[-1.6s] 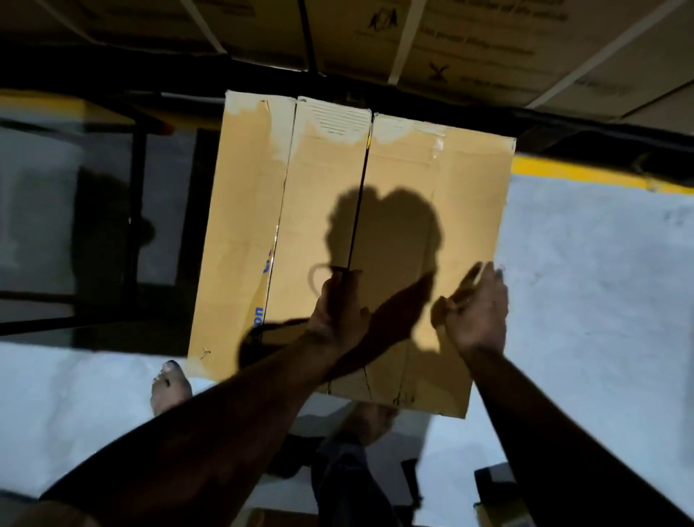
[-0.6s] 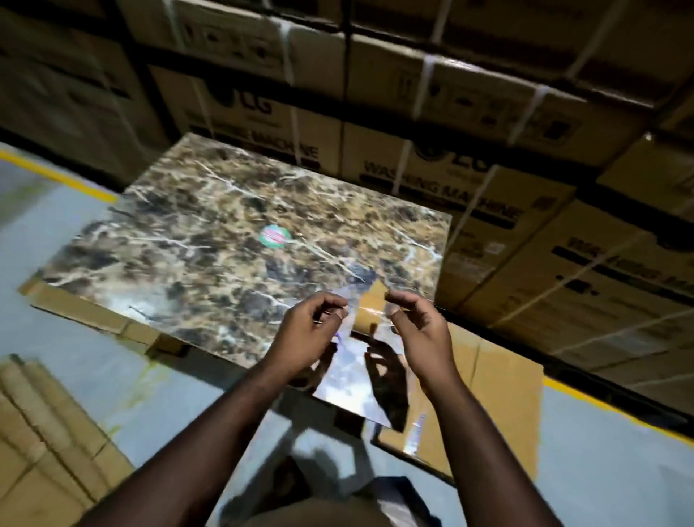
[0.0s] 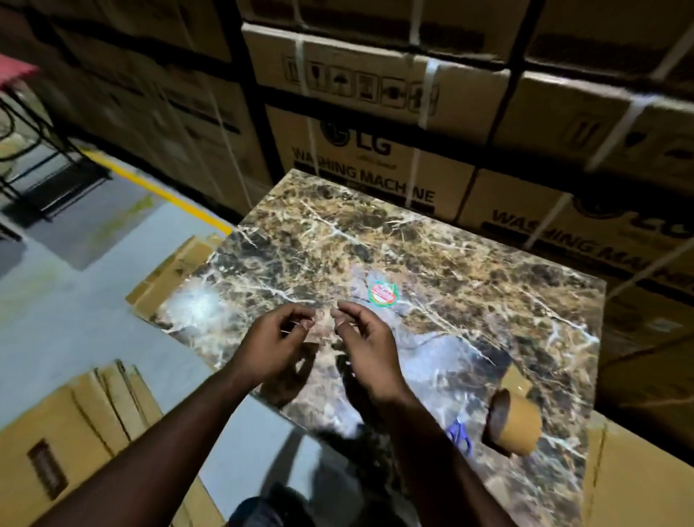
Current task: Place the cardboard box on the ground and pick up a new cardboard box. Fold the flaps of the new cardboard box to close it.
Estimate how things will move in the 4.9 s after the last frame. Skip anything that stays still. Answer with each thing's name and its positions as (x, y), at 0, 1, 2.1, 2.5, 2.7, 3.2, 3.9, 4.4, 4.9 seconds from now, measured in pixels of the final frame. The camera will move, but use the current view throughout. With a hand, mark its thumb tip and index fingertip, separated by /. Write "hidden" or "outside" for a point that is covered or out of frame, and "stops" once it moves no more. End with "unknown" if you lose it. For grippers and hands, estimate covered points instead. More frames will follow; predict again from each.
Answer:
boAt cardboard box: (173, 277) (173, 277) (173, 277) (150, 253) (137, 240) (100, 202) (49, 143) (119, 175) (194, 219)
left hand: (308, 324)/(315, 317) (99, 277)/(104, 273) (185, 337)/(201, 324) unknown
right hand: (334, 316)/(333, 304) (109, 254)/(114, 251) (195, 342)/(194, 340) unknown

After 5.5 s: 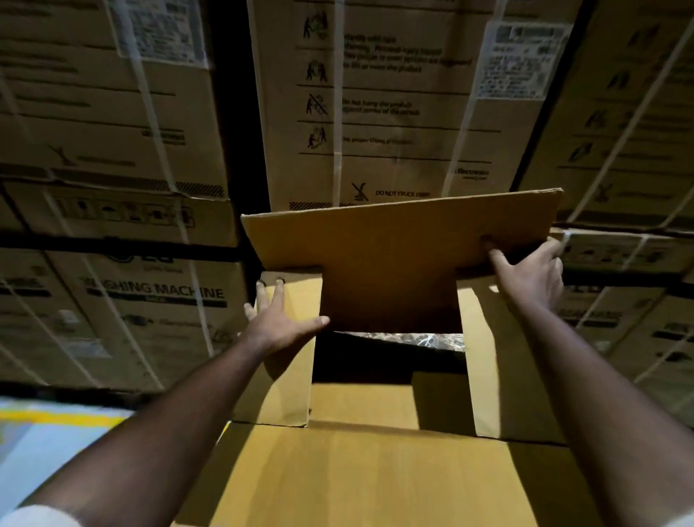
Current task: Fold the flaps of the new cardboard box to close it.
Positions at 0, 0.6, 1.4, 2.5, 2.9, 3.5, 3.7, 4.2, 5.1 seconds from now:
boAt cardboard box: (390, 369) (396, 347) (396, 384) (405, 368) (419, 369) (403, 364) (400, 363) (404, 379) (391, 370)
left hand: (325, 321)/(277, 283) (339, 316)/(292, 284) (347, 334)/(302, 308) (491, 485)/(483, 413) (437, 361)/(430, 360) (372, 303)/(374, 250) (373, 282)/(380, 239) (398, 325)/(402, 310) (534, 360)/(500, 330)
right hand: (492, 247)/(542, 241) (469, 266)/(505, 224) (432, 373)/(424, 347) (462, 356)/(453, 345) (476, 309)/(483, 319) (443, 356)/(438, 352) (446, 357)/(439, 353) (455, 353)/(450, 349) (613, 420)/(637, 434)

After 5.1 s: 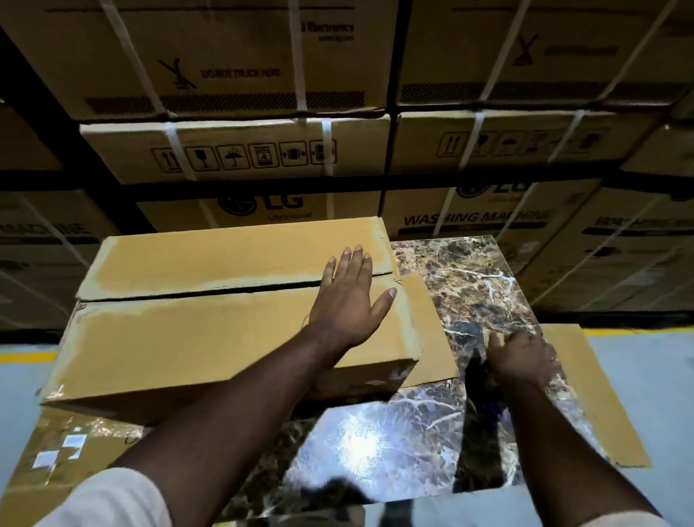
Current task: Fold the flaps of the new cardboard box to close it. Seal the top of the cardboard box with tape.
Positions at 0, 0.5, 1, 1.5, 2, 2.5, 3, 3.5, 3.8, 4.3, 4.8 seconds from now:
boAt cardboard box: (239, 310) (237, 314) (236, 317) (232, 316) (232, 316) (232, 316) (232, 316) (244, 319) (258, 308) (257, 316) (253, 313)
brown packing tape roll: hidden hidden (492, 350) (256, 292) (99, 287) (93, 287) (52, 293) (117, 280) (117, 279) (188, 272) (241, 269)
left hand: (389, 288)/(365, 252) (390, 286)/(365, 251) (363, 283)/(350, 251) (236, 241)/(244, 247) (67, 279)/(77, 284) (68, 298)/(76, 302) (99, 312)/(110, 314) (121, 314)/(87, 268) (159, 310)/(132, 264) (193, 306)/(165, 260) (227, 301)/(192, 256)

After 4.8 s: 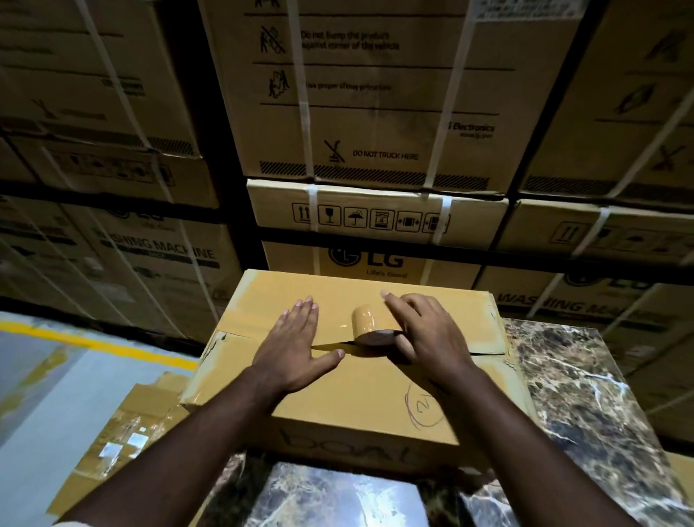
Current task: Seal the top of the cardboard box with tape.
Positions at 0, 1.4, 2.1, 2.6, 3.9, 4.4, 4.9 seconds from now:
boAt cardboard box: (358, 364) (355, 355) (376, 375) (385, 373) (388, 373) (379, 367) (396, 368)
brown packing tape roll: (375, 325) (404, 338) (470, 338) (490, 341) (531, 372) (534, 381) hidden
left hand: (340, 347)/(314, 299) (417, 370)/(375, 308) (447, 368)/(403, 316) (470, 367)/(434, 317) (541, 404)/(509, 336) (518, 351)/(494, 305) (533, 369)/(503, 330)
right hand: (392, 331)/(391, 286) (424, 350)/(414, 303) (485, 347)/(470, 314) (510, 350)/(514, 311) (547, 357)/(533, 357) (544, 375)/(550, 365) (521, 406)/(514, 364)

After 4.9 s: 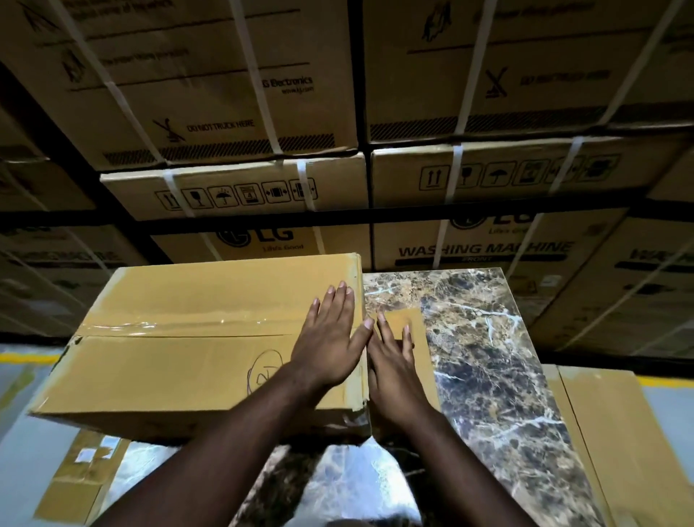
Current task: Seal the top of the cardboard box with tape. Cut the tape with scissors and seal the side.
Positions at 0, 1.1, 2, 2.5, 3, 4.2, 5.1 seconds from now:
boAt cardboard box: (211, 346) (214, 350) (225, 340) stops
brown packing tape roll: hidden (390, 338) (393, 338) (392, 336) (392, 336) (418, 301) (315, 258)
blue-handled scissors: hidden (461, 468) (473, 455) (467, 443) (391, 381) (383, 348) (461, 421)
left hand: (367, 322)/(350, 288) (345, 367)/(318, 325) (395, 323)/(396, 299) (396, 325)/(396, 309) (372, 328)/(377, 324) (399, 311)/(407, 302) (323, 291)/(320, 275)
right hand: (372, 358)/(362, 320) (392, 388)/(395, 372) (481, 493)/(486, 495) (471, 453)/(485, 457) (377, 388)/(378, 408) (371, 354)/(376, 374) (356, 325)/(374, 287)

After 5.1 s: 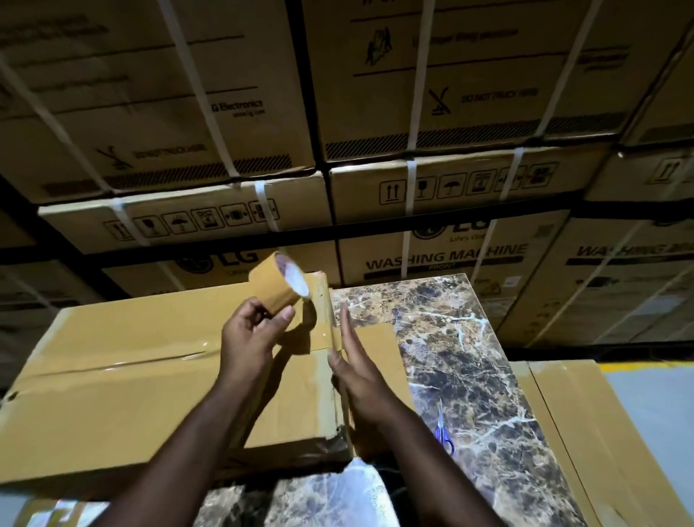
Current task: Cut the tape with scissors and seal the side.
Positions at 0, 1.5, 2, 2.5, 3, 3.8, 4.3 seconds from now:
brown packing tape roll: (279, 281) (313, 326) (317, 326) (321, 326) (312, 313) (323, 414) (325, 495)
left hand: (289, 314)/(285, 298) (295, 288)/(302, 283) (317, 248)/(315, 251) (320, 270)/(319, 273) (319, 247)/(311, 272) (315, 268)/(327, 270) (320, 271)/(333, 276)
right hand: (324, 347)/(341, 306) (309, 324)/(325, 331) (312, 305)/(304, 311) (309, 293)/(302, 293) (309, 290)/(305, 311) (321, 381)/(316, 391) (319, 448)/(334, 478)

